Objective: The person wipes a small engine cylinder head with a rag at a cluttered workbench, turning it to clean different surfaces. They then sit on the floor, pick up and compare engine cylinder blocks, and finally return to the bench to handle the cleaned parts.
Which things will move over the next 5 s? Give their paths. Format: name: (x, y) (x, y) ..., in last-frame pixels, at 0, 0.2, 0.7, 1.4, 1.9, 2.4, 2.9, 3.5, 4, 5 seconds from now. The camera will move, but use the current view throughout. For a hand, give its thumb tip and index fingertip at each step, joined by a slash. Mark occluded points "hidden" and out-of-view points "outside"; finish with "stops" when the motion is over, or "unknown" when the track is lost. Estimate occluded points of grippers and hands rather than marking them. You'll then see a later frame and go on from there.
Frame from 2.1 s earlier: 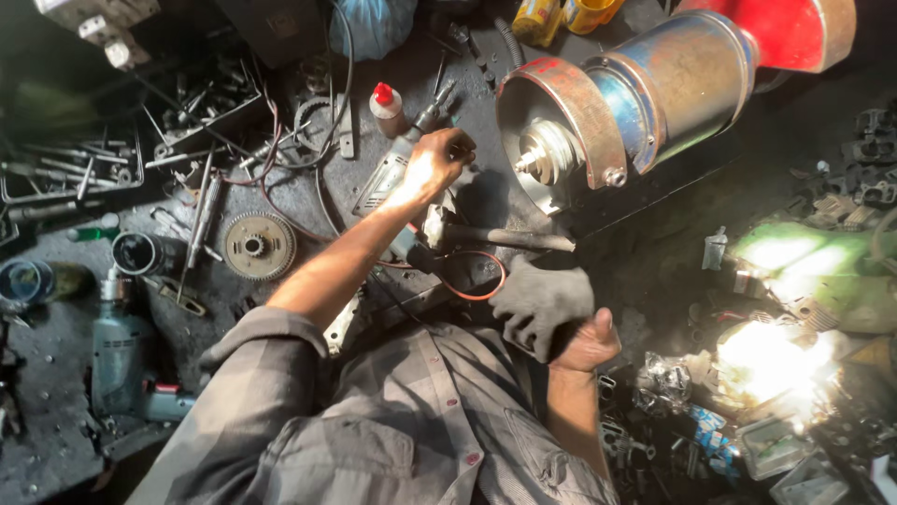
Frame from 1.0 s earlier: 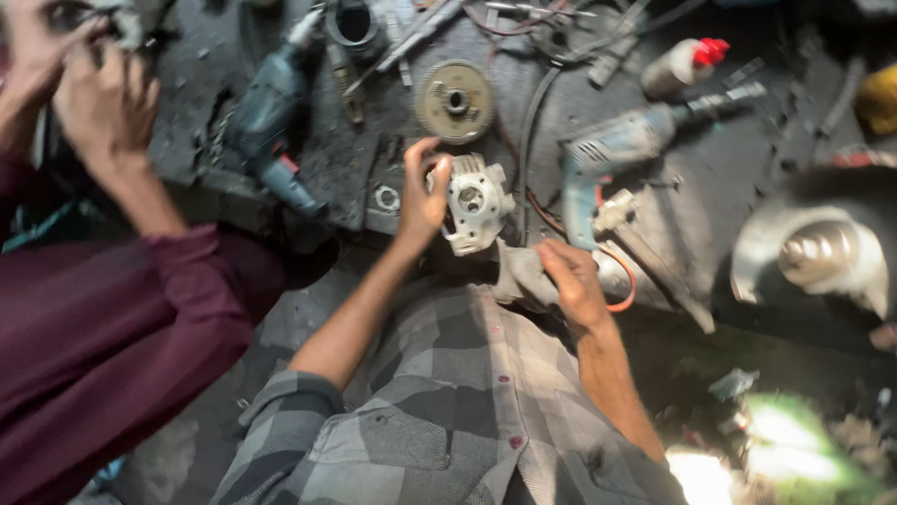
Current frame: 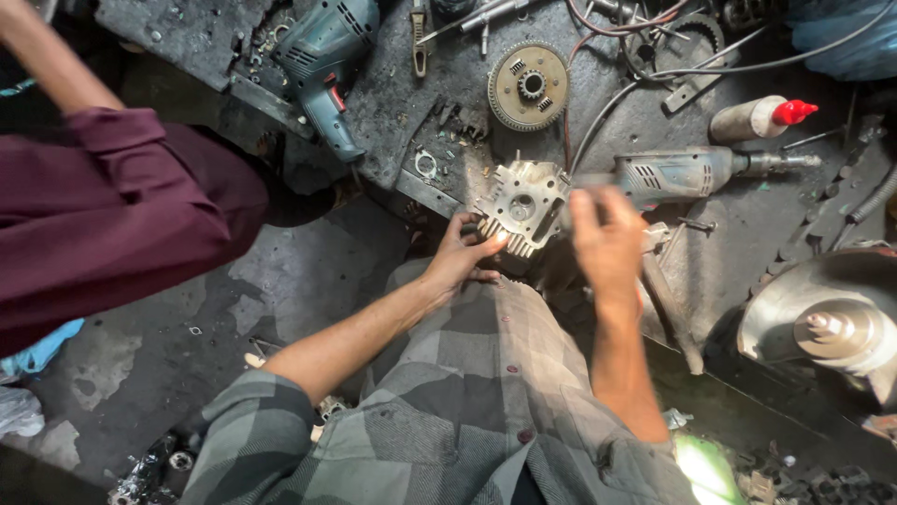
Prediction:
grey cloth rag: (572, 231) (553, 196) (620, 236) (546, 231) (559, 229) (538, 228) (506, 211) (502, 212) (504, 214) (609, 221)
finned aluminium cylinder head: (523, 206) (516, 203) (523, 207) (515, 207) (518, 202) (507, 198) (507, 182) (504, 186) (508, 187) (545, 221)
left hand: (502, 240)/(483, 221) (500, 239)/(483, 218) (503, 239)/(485, 215) (506, 235)/(489, 213) (503, 225)/(481, 200) (493, 217)/(480, 199) (484, 224)/(481, 194) (493, 219)/(484, 194) (500, 221)/(489, 195) (574, 303)/(591, 288)
right hand: (581, 193)/(582, 190) (531, 209)/(534, 199) (650, 207)/(644, 205) (552, 229)/(522, 200) (549, 195)/(555, 178) (563, 226)/(536, 181) (513, 211)/(511, 204) (508, 213)/(517, 190) (509, 215)/(516, 186) (662, 191)/(652, 173)

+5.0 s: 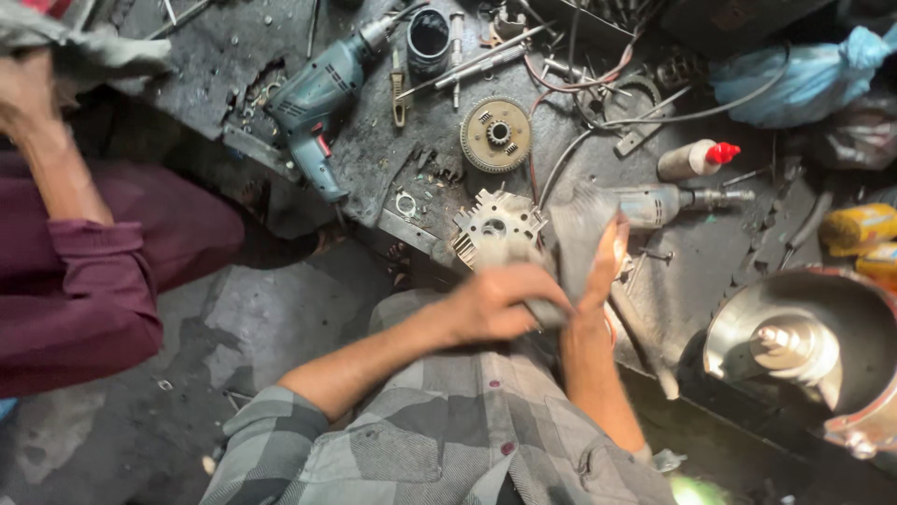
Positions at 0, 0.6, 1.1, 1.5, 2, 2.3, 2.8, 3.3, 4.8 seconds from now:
grey cloth rag: (572, 245) (589, 255) (591, 271) (588, 268) (590, 258) (557, 224) (554, 224) (571, 242) (603, 293)
steel engine valve: hidden hidden hidden hidden (593, 245) (596, 235) (595, 241) (611, 251) (598, 289)
left hand: (546, 322)/(560, 307) (558, 317)/(589, 284) (581, 276)/(594, 249) (560, 261)/(585, 262) (580, 274)/(571, 272) (584, 268)/(573, 261) (558, 277)/(585, 281) (597, 283)/(599, 267) (546, 319)/(562, 324)
right hand: (616, 218)/(606, 203) (614, 214)/(594, 194) (588, 223)/(571, 202) (583, 231)/(582, 223) (594, 228)/(579, 212) (568, 262)/(556, 243) (573, 260)/(563, 248) (579, 281)/(572, 258) (542, 307)/(573, 269)

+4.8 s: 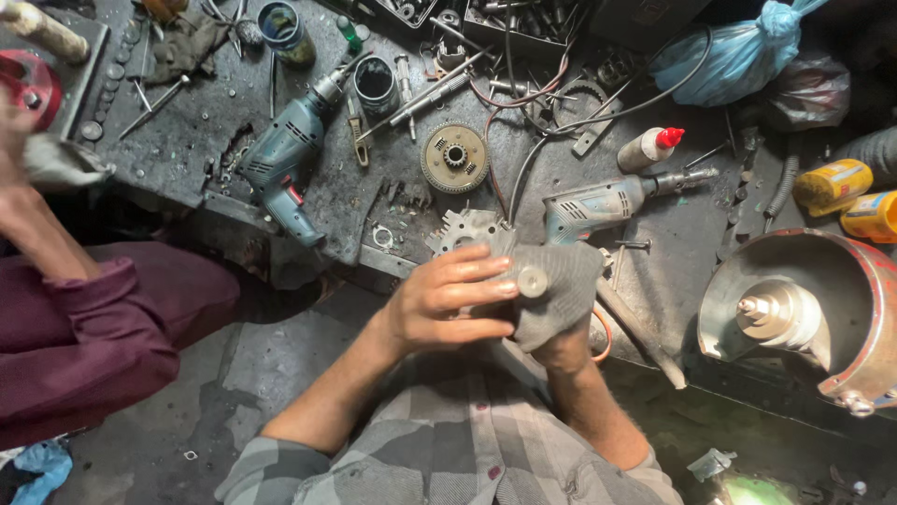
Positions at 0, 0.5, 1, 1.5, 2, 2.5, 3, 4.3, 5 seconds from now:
grey cloth rag: (555, 288) (530, 289) (654, 305) (569, 362) (591, 390) (597, 328) (518, 288) (478, 239) (526, 301)
steel engine valve: (531, 282) (471, 286) (443, 258) hidden hidden hidden (662, 235) stops
left hand: (500, 322)/(510, 323) (462, 305)/(471, 277) (476, 258)/(480, 250) (669, 242)/(677, 237) (736, 231)/(743, 223) (556, 299)/(560, 288) (450, 283)/(429, 234) (459, 294)/(427, 225) (470, 305)/(433, 233)
right hand: (501, 311)/(522, 269) (533, 320)/(516, 286) (649, 340)/(656, 336) (577, 393)/(561, 368) (597, 428)/(587, 395) (644, 368)/(629, 338) (501, 296)/(502, 274) (485, 275)/(472, 258) (522, 273)/(516, 268)

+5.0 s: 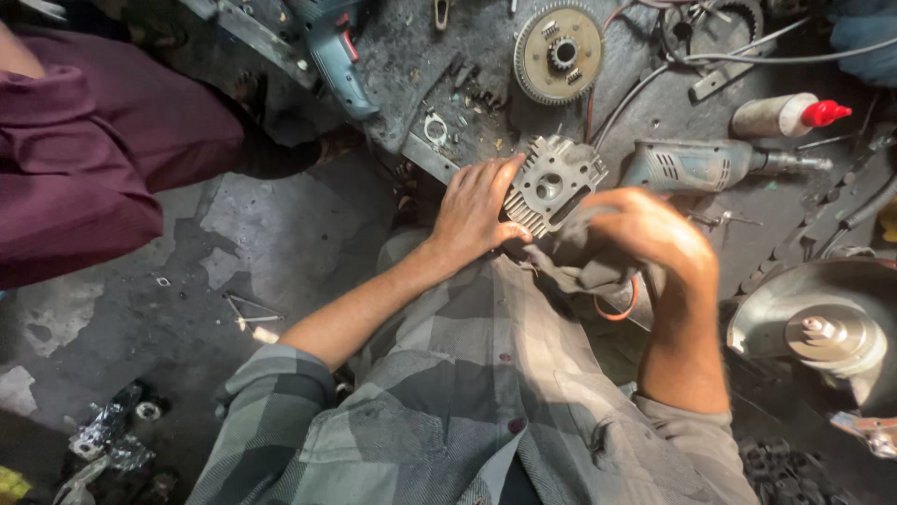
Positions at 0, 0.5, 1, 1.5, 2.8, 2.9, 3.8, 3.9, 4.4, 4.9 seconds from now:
grey cloth rag: (586, 255) (552, 236) (578, 193) (624, 219) (596, 280) (588, 271) (606, 214) (580, 210) (593, 232) (611, 222)
finned aluminium cylinder head: (551, 185) (562, 179) (565, 183) (575, 197) (581, 197) stops
left hand: (528, 245)/(517, 153) (534, 238)/(525, 161) (547, 245)/(531, 166) (551, 249)/(545, 169) (552, 248)/(548, 167) (546, 255)/(557, 170) (541, 240)/(589, 155) stops
right hand: (595, 226)/(585, 216) (549, 219)/(558, 195) (552, 238)/(558, 214) (623, 228)/(625, 214) (632, 276)/(618, 256) (606, 287)/(607, 279) (596, 255)/(599, 220) (568, 252)/(571, 224) (585, 249)/(603, 224) (616, 248)/(611, 222)

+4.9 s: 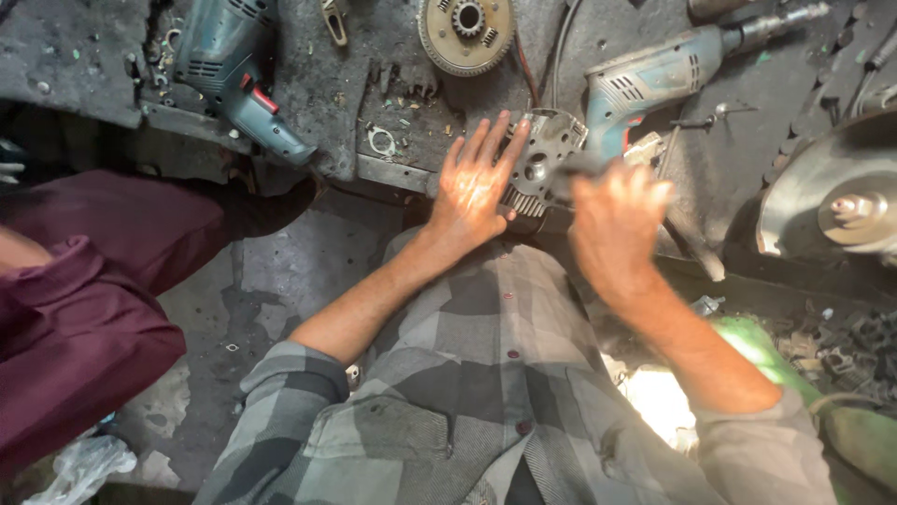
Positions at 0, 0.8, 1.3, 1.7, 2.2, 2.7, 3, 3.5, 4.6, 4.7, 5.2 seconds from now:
grey cloth rag: (577, 175) (583, 205) (536, 177) (557, 217) (544, 216) (533, 215) (546, 172) (526, 225) (552, 180) (542, 176) (541, 169)
finned aluminium cylinder head: (542, 163) (540, 164) (550, 152) (548, 156) (552, 148) stops
left hand: (510, 216)/(522, 122) (511, 215)/(523, 120) (509, 212)/(525, 119) (512, 215)/(526, 120) (507, 217)/(526, 119) (502, 216)/(527, 122) (507, 218)/(523, 121) (500, 196)/(520, 120) (509, 210)/(527, 122) stops
right hand: (592, 201)/(578, 175) (581, 185)/(576, 171) (536, 217)/(540, 199) (566, 209)/(565, 181) (540, 203)/(542, 162) (534, 197)/(547, 154) (550, 204)/(562, 176) (528, 205)/(526, 185) (526, 206)/(537, 188) (522, 201)/(532, 195) (516, 213)/(538, 189)

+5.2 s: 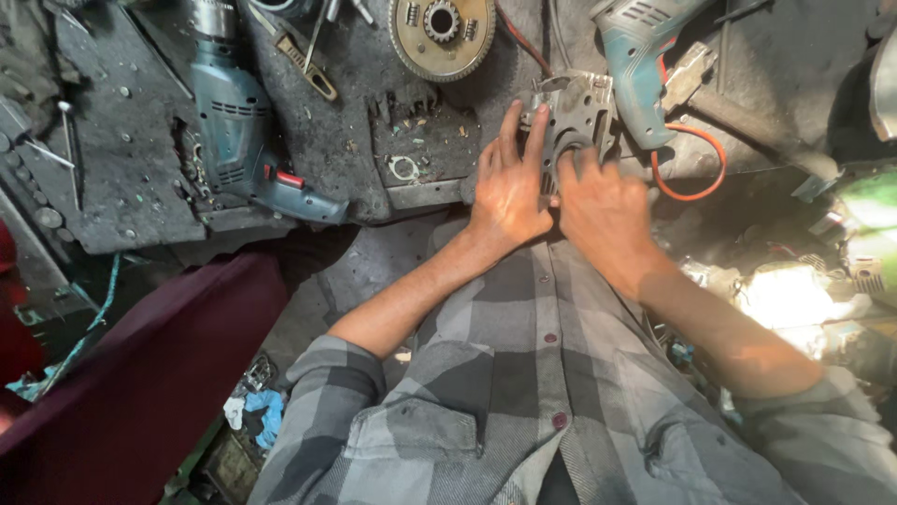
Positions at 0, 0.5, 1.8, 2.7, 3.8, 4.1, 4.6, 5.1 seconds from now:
grey cloth rag: (572, 146) (671, 212) (587, 176) (595, 211) (603, 166) (586, 155) (579, 153) (605, 164)
finned aluminium cylinder head: (572, 122) (570, 135) (573, 124) (573, 131) (569, 146) (564, 146) (567, 141) (577, 140)
right hand: (559, 201)/(575, 167) (722, 196)/(678, 168) (594, 202)/(609, 192) (622, 223)/(589, 206) (619, 186)/(611, 173) (619, 192)/(609, 167) (600, 170)/(574, 158) (605, 195)/(610, 172)

